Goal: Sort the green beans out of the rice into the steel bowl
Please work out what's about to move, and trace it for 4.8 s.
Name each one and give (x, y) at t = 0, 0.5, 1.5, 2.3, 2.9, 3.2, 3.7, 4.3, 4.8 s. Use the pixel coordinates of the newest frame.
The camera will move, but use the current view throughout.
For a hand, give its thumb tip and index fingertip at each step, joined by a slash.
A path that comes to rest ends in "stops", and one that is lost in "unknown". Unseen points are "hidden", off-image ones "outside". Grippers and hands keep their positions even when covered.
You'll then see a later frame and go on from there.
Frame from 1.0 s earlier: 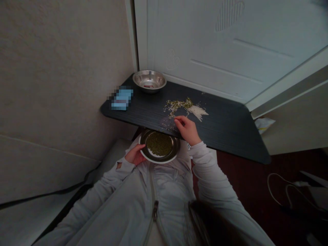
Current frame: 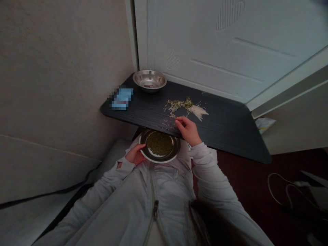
clear plastic scraper card: (170, 125) (172, 125) (177, 129) (180, 124) (176, 125) (177, 126) (179, 127) (179, 127) (168, 126)
right hand: (176, 122)/(174, 121) (179, 121)/(177, 121) (185, 128)/(183, 127) (188, 121)/(186, 122) (185, 123)/(183, 123) (186, 123)/(184, 124) (187, 124)/(186, 126) (187, 123)/(186, 125) (176, 123)/(174, 125)

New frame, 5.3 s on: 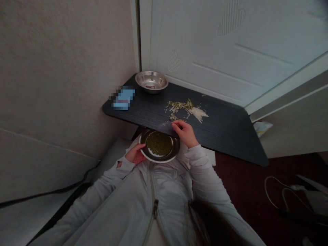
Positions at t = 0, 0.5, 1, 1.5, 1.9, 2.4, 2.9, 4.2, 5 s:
steel bowl with green beans: (160, 146) (160, 146) (159, 146) (159, 152) (153, 151) (157, 151) stops
clear plastic scraper card: (166, 128) (187, 127) (185, 125) (188, 121) (188, 121) (184, 126) (184, 127) (184, 129) (177, 126)
left hand: (146, 145)/(152, 140) (147, 145)/(152, 140) (147, 146)/(152, 142) (144, 156)/(152, 143) (139, 159)/(147, 152) (145, 155)/(148, 144) stops
right hand: (174, 125)/(172, 126) (193, 122)/(192, 124) (192, 122)/(190, 124) (196, 120)/(193, 122) (197, 119)/(193, 122) (191, 123)/(189, 125) (191, 124)/(189, 126) (191, 125)/(189, 128) (184, 125)/(182, 127)

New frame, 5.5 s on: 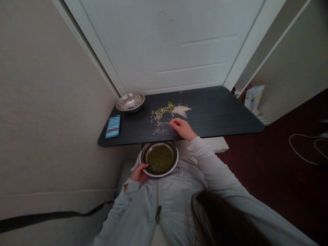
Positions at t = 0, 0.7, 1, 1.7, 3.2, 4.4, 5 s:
clear plastic scraper card: (165, 128) (167, 130) (167, 130) (167, 132) (158, 130) (163, 125) (170, 128)
right hand: (170, 124)/(169, 127) (172, 123)/(172, 126) (172, 123)/(172, 126) (171, 126)/(171, 129) (161, 125)/(161, 127) (169, 120)/(169, 123) (173, 122)/(173, 124)

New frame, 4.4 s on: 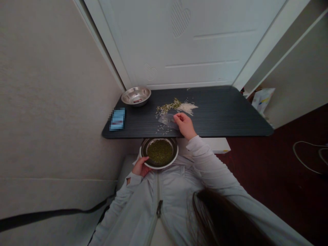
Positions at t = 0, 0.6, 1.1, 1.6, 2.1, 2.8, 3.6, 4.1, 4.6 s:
clear plastic scraper card: (168, 121) (174, 124) (173, 126) (174, 128) (170, 128) (170, 130) (175, 124) (169, 120) (165, 126)
right hand: (174, 117)/(173, 119) (178, 119)/(178, 121) (177, 120)/(177, 122) (177, 122)/(177, 126) (175, 124)/(176, 127) (176, 126)/(176, 129) (180, 121)/(180, 122) (172, 118)/(172, 119) (170, 122)/(168, 122)

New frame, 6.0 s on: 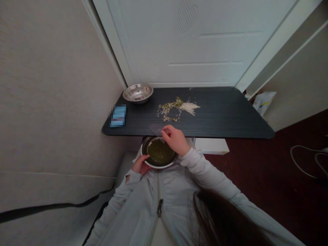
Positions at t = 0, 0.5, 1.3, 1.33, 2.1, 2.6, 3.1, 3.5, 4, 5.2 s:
steel bowl with green beans: (160, 151) (160, 151) (160, 151) (160, 151) (160, 151) (160, 152) (161, 153) (170, 152) (169, 150) (171, 149)
clear plastic scraper card: (157, 130) (163, 130) (183, 126) (183, 126) (192, 120) (188, 108) (185, 116) (180, 119) (176, 120) (171, 125)
left hand: (150, 156)/(152, 152) (150, 156)/(152, 151) (150, 155)/(152, 149) (150, 156)/(152, 149) (149, 155)/(153, 149) (150, 155)/(152, 149) (151, 156)/(152, 149) (159, 156)/(161, 148) (158, 154)/(161, 146) (160, 152)/(163, 144)
right hand: (163, 132)/(162, 132) (169, 130)/(168, 131) (188, 127)/(188, 128) (189, 127)/(189, 128) (198, 120)/(197, 121) (195, 108)/(194, 108) (191, 113)/(190, 114) (186, 117)/(184, 118) (182, 118)/(180, 119) (177, 122)/(176, 123)

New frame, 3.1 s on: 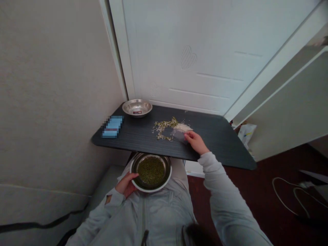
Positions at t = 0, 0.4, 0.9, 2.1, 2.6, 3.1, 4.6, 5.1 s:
steel bowl with green beans: (151, 172) (160, 173) (159, 169) (161, 169) (161, 169) (161, 170) (161, 170) (159, 167)
clear plastic scraper card: (179, 136) (174, 138) (170, 139) (164, 144) (164, 148) (181, 143) (173, 136) (170, 139)
left hand: (139, 175)/(142, 166) (148, 175)/(151, 166) (147, 173)/(151, 164) (149, 171)/(154, 162) (149, 171)/(154, 163) (149, 171)/(154, 163) (149, 170)/(153, 163) (147, 168)/(152, 162)
right hand: (185, 134)/(184, 135) (180, 138)/(178, 139) (176, 138)/(174, 139) (171, 142)/(169, 142) (168, 146)/(168, 148) (186, 140)/(185, 142) (178, 134)/(177, 136) (175, 137)/(174, 139)

